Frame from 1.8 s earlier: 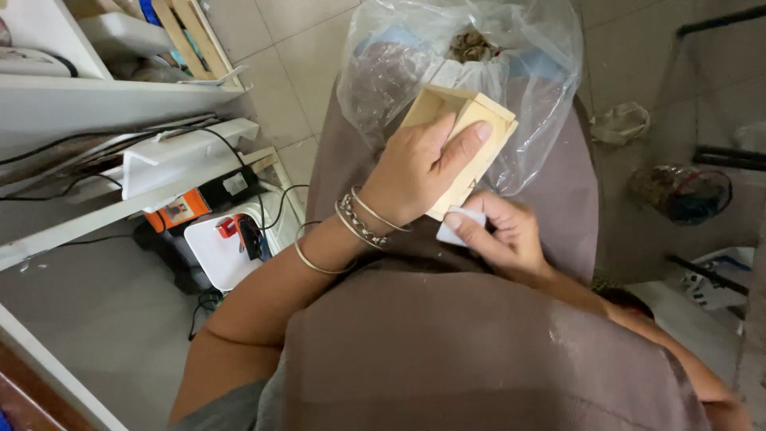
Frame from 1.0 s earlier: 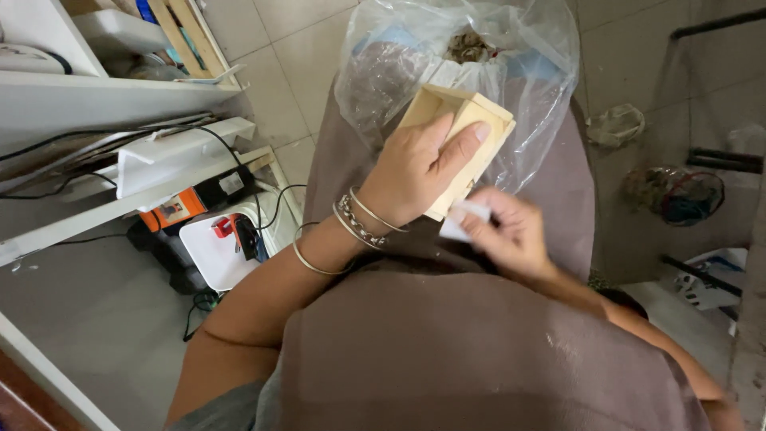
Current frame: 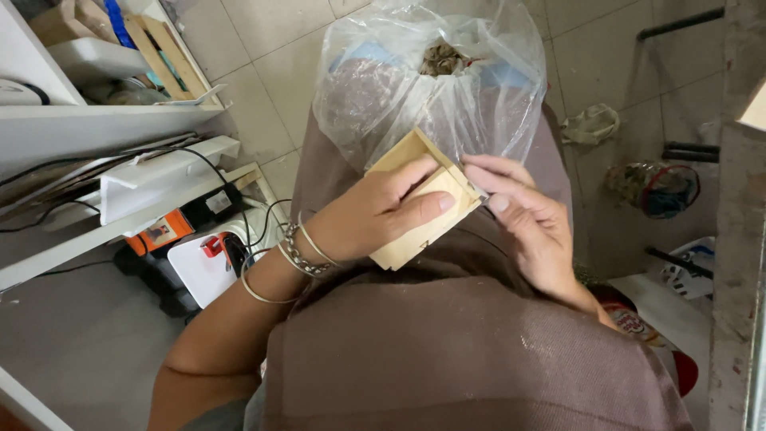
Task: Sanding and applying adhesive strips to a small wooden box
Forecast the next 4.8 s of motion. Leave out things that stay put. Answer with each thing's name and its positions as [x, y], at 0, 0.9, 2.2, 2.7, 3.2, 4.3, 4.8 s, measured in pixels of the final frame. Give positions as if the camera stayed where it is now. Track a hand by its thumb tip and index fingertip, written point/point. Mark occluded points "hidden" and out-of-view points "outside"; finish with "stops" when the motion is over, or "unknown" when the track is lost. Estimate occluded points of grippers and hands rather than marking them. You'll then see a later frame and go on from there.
small wooden box: [421, 199] [419, 212] [419, 211] [423, 215] [422, 223] [432, 209] [406, 191]
folded piece of sandpaper: [481, 195] [506, 198] [498, 216] [498, 181] [474, 164] hidden [466, 139]
left hand: [454, 198]/[451, 182] [443, 237]/[471, 216] [453, 229]/[469, 198] [467, 185]/[474, 161] [449, 164]/[447, 166] [442, 139]/[435, 149] [417, 140]/[412, 131]
right hand: [491, 199]/[468, 168] [490, 211]/[523, 184] [485, 218]/[494, 219] [489, 177]/[498, 173] [464, 186]/[489, 147] [542, 167]/[548, 159] [532, 165]/[532, 151]

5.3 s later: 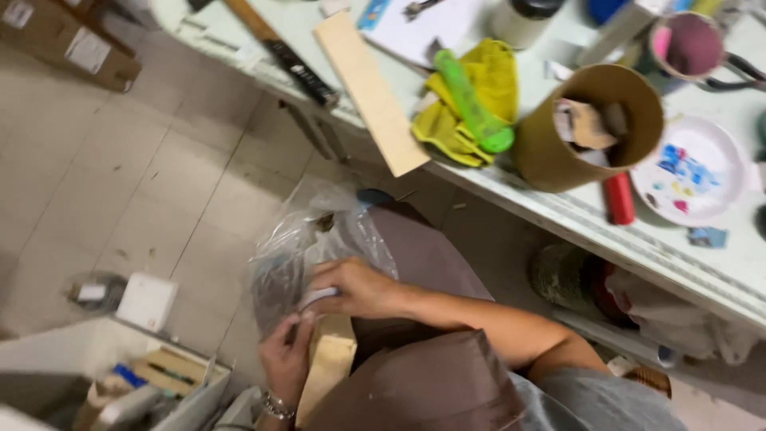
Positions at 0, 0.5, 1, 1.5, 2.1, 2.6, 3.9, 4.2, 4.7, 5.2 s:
small wooden box: [327, 359] [321, 358] [314, 353] [319, 356] [297, 362] [309, 359] [306, 357] stops
folded piece of sandpaper: [317, 297] [309, 293] [301, 293] [302, 305] [315, 238] [304, 306] [304, 308] [303, 309] [299, 312] [297, 304]
left hand: [309, 317]/[310, 326] [300, 311]/[300, 316] [306, 309]/[298, 321] [292, 310]/[293, 310] [279, 317]/[283, 309] [288, 311]/[282, 305] [291, 314]/[301, 309] [289, 315]/[299, 309] [286, 315]/[297, 312] [294, 316]/[300, 316]
right hand: [306, 315]/[313, 308] [299, 294]/[296, 289] [294, 286]/[304, 280] [301, 311]/[306, 304] [320, 245]/[325, 223] [308, 306]/[307, 297] [299, 313]/[312, 298] [301, 311]/[314, 295] [295, 303]/[304, 299] [292, 307]/[294, 300]

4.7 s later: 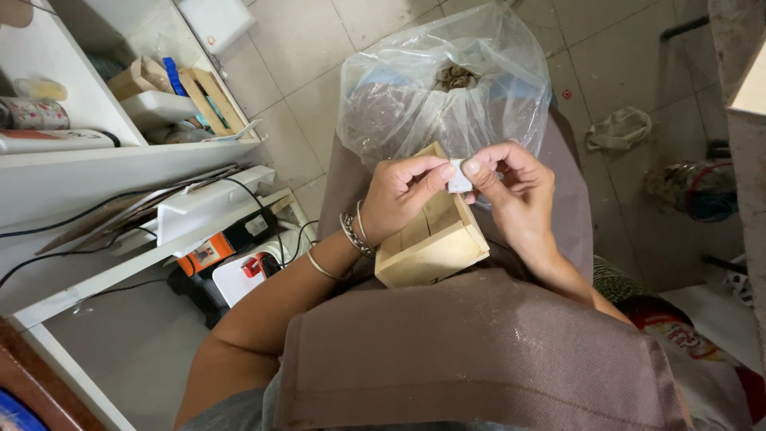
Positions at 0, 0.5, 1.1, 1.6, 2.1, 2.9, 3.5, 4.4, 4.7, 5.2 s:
small wooden box: [430, 223] [429, 222] [425, 224] [424, 220] [422, 218] [418, 212] [417, 203] stops
folded piece of sandpaper: [460, 176] [466, 166] [459, 174] [469, 170] [494, 230] [504, 248] [479, 247] [481, 244] [534, 194] [479, 237]
left hand: [449, 169]/[456, 174] [456, 177]/[457, 180] [457, 182]/[455, 174] [461, 184]/[462, 176] [461, 203]/[469, 213] [470, 206]/[469, 207] [467, 202]/[465, 204] [477, 207]/[472, 210] [468, 198]/[463, 204] [466, 192]/[460, 202]
right hand: [465, 163]/[471, 165] [462, 166]/[462, 158] [463, 158]/[463, 158] [475, 162]/[474, 164] [492, 231]/[489, 232] [486, 243]/[499, 246] [473, 249]/[474, 241] [477, 248]/[489, 245] [535, 197]/[537, 195] [483, 247]/[485, 243]

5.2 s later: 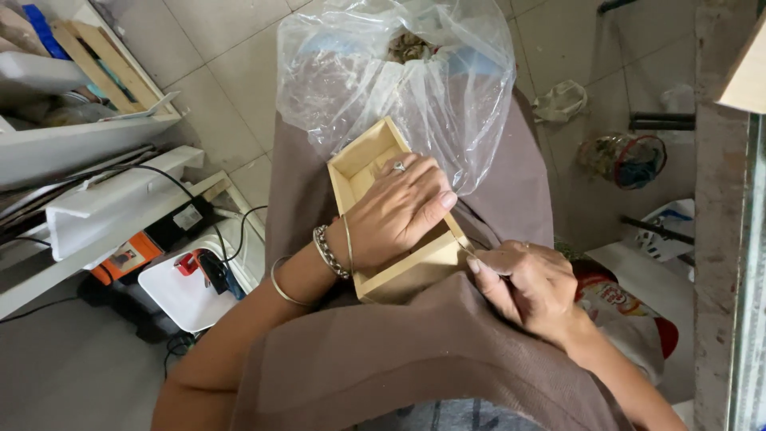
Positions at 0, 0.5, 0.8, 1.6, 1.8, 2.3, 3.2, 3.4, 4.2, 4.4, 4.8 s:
small wooden box: [395, 210] [393, 210] [394, 212] [395, 214] [395, 214] [396, 216] [397, 216] [400, 211] [395, 199] [396, 196] [399, 194]
folded piece of sandpaper: [468, 251] [460, 242] [497, 201] [459, 189] [457, 182] [436, 166] [510, 264] [492, 278] [492, 251] [485, 262] [518, 213]
left hand: [452, 201]/[441, 207] [453, 199]/[440, 204] [446, 201]/[460, 174] [448, 199]/[449, 161] [447, 195]/[440, 158] [432, 180]/[414, 145] [461, 184]/[444, 196] [461, 183]/[445, 195] [447, 259]/[424, 250] [446, 259]/[425, 243] [450, 243]/[433, 214]
right hand: [473, 263]/[476, 258] [463, 250]/[468, 244] [490, 213]/[496, 207] [482, 186]/[478, 173] [477, 193]/[479, 169] [475, 183]/[472, 157] [488, 263]/[504, 258] [489, 281]/[493, 266] [478, 251]/[490, 240] [476, 265]/[484, 248] [504, 211]/[505, 209]

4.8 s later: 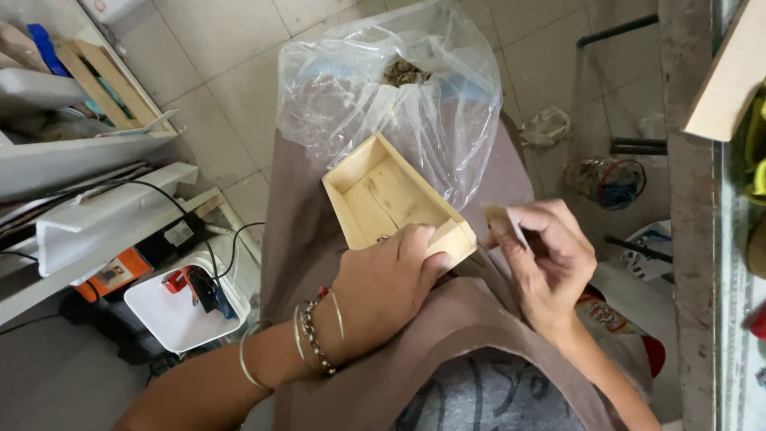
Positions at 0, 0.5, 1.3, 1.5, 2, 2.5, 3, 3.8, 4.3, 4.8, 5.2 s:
small wooden box: [395, 210] [391, 203] [388, 205] [387, 204] [386, 202] [387, 199] [382, 199] [382, 198] [386, 243] [333, 233] [331, 216]
folded piece of sandpaper: [507, 227] [479, 245] [470, 248] [458, 240] [477, 233] [470, 222] [456, 230] [451, 224] [447, 220] [415, 211] [401, 219]
left hand: [444, 257]/[428, 229] [448, 253]/[427, 229] [444, 254]/[426, 230] [446, 255]/[433, 229] [441, 251]/[423, 226] [450, 246]/[431, 226] [440, 244]/[425, 220] [441, 246]/[426, 225] [388, 233]/[407, 218] [372, 230]/[360, 211] [376, 172]/[331, 162]
right hand: [494, 226]/[495, 223] [469, 243]/[483, 239] [478, 239]/[489, 253] [467, 234]/[474, 244] [475, 227]/[487, 232] [463, 222]/[476, 222] [458, 222]/[484, 240] [453, 215]/[471, 234] [442, 242]/[422, 191] [406, 231]/[401, 224] [396, 249]/[388, 225]

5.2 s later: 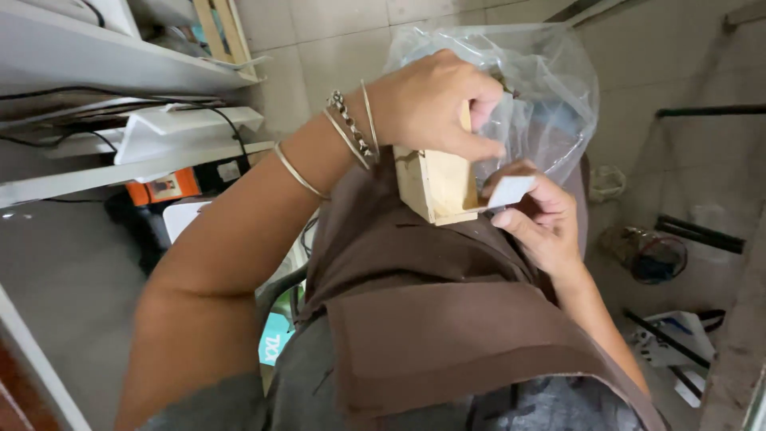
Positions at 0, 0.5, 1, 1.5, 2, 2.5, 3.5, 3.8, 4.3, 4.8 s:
small wooden box: [436, 174] [437, 174] [443, 176] [441, 177] [443, 179] [451, 184] [454, 185] stops
folded piece of sandpaper: [507, 193] [504, 206] [511, 206] [502, 214] [501, 215] [512, 216] [517, 221] [517, 216] [525, 222] [518, 225]
left hand: [492, 146]/[459, 123] [481, 131]/[455, 113] [489, 132]/[466, 114] [484, 132]/[459, 113] [488, 136]/[462, 116] [495, 136]/[472, 125] [498, 134]/[474, 127] stops
right hand: [495, 218]/[489, 196] [490, 205]/[485, 205] [503, 221]/[518, 190] [523, 211]/[502, 206] [522, 215]/[497, 206] [524, 204]/[509, 205] [536, 213]/[518, 213] [540, 208]/[515, 208] [533, 218]/[533, 209] [547, 224]/[524, 217]

